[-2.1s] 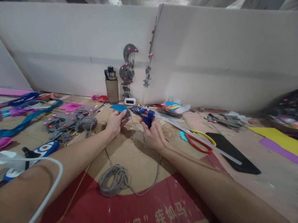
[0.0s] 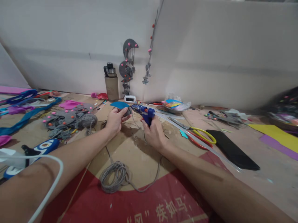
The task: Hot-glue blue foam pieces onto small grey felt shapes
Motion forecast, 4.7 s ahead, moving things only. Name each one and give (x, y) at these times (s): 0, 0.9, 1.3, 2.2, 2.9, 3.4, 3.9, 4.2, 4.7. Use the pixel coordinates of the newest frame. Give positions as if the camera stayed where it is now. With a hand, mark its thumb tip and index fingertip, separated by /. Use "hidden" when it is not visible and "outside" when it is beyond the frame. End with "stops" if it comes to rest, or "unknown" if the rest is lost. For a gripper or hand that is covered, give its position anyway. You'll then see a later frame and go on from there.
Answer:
blue foam crescent partly wrapped in grey yarn: (122, 107) (122, 106) (122, 106) (123, 106) (132, 109) (127, 108) stops
blue hot glue gun: (146, 112) (147, 112) (147, 112) (151, 111) (156, 117) (151, 118) (153, 109) stops
left hand: (128, 108)/(126, 109) (128, 108)/(126, 109) (128, 108)/(126, 109) (128, 108)/(126, 109) (137, 112)/(135, 114) (131, 110)/(130, 111) stops
right hand: (143, 119)/(145, 115) (144, 119)/(145, 113) (144, 120)/(146, 114) (147, 116)/(150, 112) (138, 118)/(141, 115) (152, 123)/(157, 120) (152, 118)/(152, 113) (150, 118)/(150, 111) (150, 118)/(150, 112)

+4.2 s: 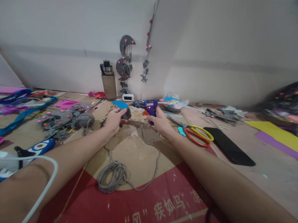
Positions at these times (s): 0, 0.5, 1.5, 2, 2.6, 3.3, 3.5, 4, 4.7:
blue foam crescent partly wrapped in grey yarn: (123, 107) (124, 106) (123, 106) (129, 108) (131, 109) (134, 110) stops
blue hot glue gun: (149, 107) (150, 106) (152, 108) (150, 118) stops
left hand: (127, 109)/(127, 110) (128, 109)/(127, 110) (127, 108)/(126, 109) (133, 111)/(132, 112) (135, 112)/(133, 114) (138, 114)/(137, 116) (138, 115)/(138, 116) (138, 116)/(138, 116) (137, 113)/(139, 116)
right hand: (147, 116)/(148, 110) (148, 116)/(148, 110) (148, 116)/(150, 114) (143, 115)/(146, 113) (141, 116)/(139, 117) (142, 111)/(141, 115) (141, 112)/(140, 114) (141, 114)/(142, 115) (141, 114)/(140, 113)

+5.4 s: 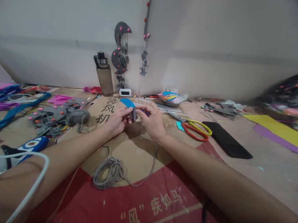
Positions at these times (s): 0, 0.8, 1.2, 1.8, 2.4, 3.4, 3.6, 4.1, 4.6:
blue foam crescent partly wrapped in grey yarn: (130, 105) (131, 106) (131, 106) (131, 105) (136, 105) (141, 105) (141, 104) (138, 105) (120, 95)
left hand: (133, 108)/(134, 111) (133, 109)/(134, 112) (133, 108)/(134, 112) (134, 108)/(134, 111) (136, 109)/(138, 110) (135, 109)/(134, 109) (134, 109)/(134, 109) (131, 107)/(130, 108) (114, 97)/(112, 98)
right hand: (138, 110)/(136, 108) (138, 111)/(136, 110) (138, 111)/(138, 111) (139, 108)/(137, 109) (138, 111)/(135, 111) (138, 110)/(136, 111) (139, 110)/(137, 112) (140, 109)/(139, 112) (120, 127)/(123, 129)

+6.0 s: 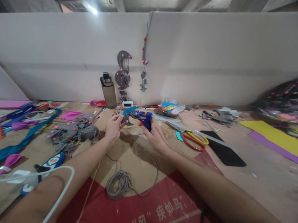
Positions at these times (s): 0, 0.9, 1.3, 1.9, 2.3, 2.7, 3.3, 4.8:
blue foam crescent partly wrapped in grey yarn: (127, 113) (129, 113) (128, 113) (128, 113) (126, 112) (128, 113) (134, 115) (140, 115)
blue hot glue gun: (145, 118) (144, 119) (144, 119) (145, 119) (147, 117) (149, 120) (153, 127) (153, 127)
left hand: (124, 115)/(123, 116) (126, 115)/(124, 117) (125, 115)/(123, 116) (125, 115)/(123, 116) (123, 115)/(122, 115) (124, 115)/(122, 116) (129, 116)/(128, 115) (133, 119)/(133, 117)
right hand: (144, 126)/(142, 121) (143, 127)/(142, 121) (143, 126)/(143, 119) (144, 126)/(143, 119) (146, 125)/(145, 118) (148, 126)/(150, 126) (130, 123)/(133, 120) (143, 117)/(144, 120)

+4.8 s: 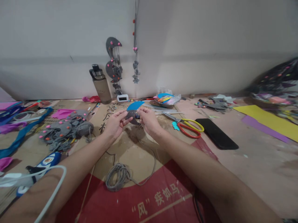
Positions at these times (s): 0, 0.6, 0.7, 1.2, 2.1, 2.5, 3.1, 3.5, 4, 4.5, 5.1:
blue foam crescent partly wrapped in grey yarn: (134, 108) (130, 110) (130, 110) (131, 109) (133, 108) (132, 109) (132, 108) (132, 107) (126, 108) (128, 109) (129, 109)
left hand: (127, 113)/(127, 111) (125, 113)/(124, 112) (125, 113)/(125, 112) (126, 113)/(124, 111) (129, 115)/(129, 111) (127, 112)/(128, 112) (128, 114)/(127, 111) (134, 119)/(129, 114) (130, 114)/(129, 117) (133, 115)/(131, 114) (131, 113)/(130, 113)
right hand: (137, 110)/(138, 113) (134, 112)/(135, 114) (134, 112)/(135, 114) (135, 111)/(136, 113) (136, 110)/(138, 113) (135, 111)/(136, 113) (136, 111)/(136, 113) (135, 110)/(134, 111) (132, 113)/(130, 114) (134, 112)/(134, 113) (135, 111)/(134, 113)

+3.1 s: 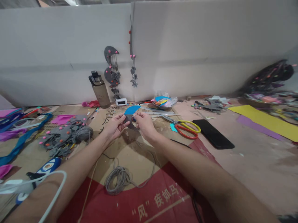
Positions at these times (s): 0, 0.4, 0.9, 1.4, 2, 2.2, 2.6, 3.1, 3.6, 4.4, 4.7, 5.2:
blue foam crescent partly wrapped in grey yarn: (130, 111) (130, 111) (124, 113) (126, 113) (127, 113) (126, 113) (118, 111) (112, 111) (122, 113) (128, 116) stops
left hand: (126, 117)/(126, 115) (133, 122)/(128, 118) (128, 118)/(128, 121) (131, 118)/(130, 118) (129, 117)/(128, 117) (127, 117)/(126, 118) (118, 114)/(116, 116) (111, 114)/(111, 114) (121, 116)/(122, 115) (126, 119)/(127, 118) stops
right hand: (134, 114)/(134, 117) (133, 114)/(132, 115) (130, 117)/(128, 117) (132, 115)/(132, 117) (133, 115)/(133, 116) (132, 116)/(131, 117) (129, 120)/(127, 123) (141, 116)/(144, 117) (136, 116)/(136, 113) (135, 119)/(133, 116) (135, 119)/(135, 117) (135, 119)/(136, 114)

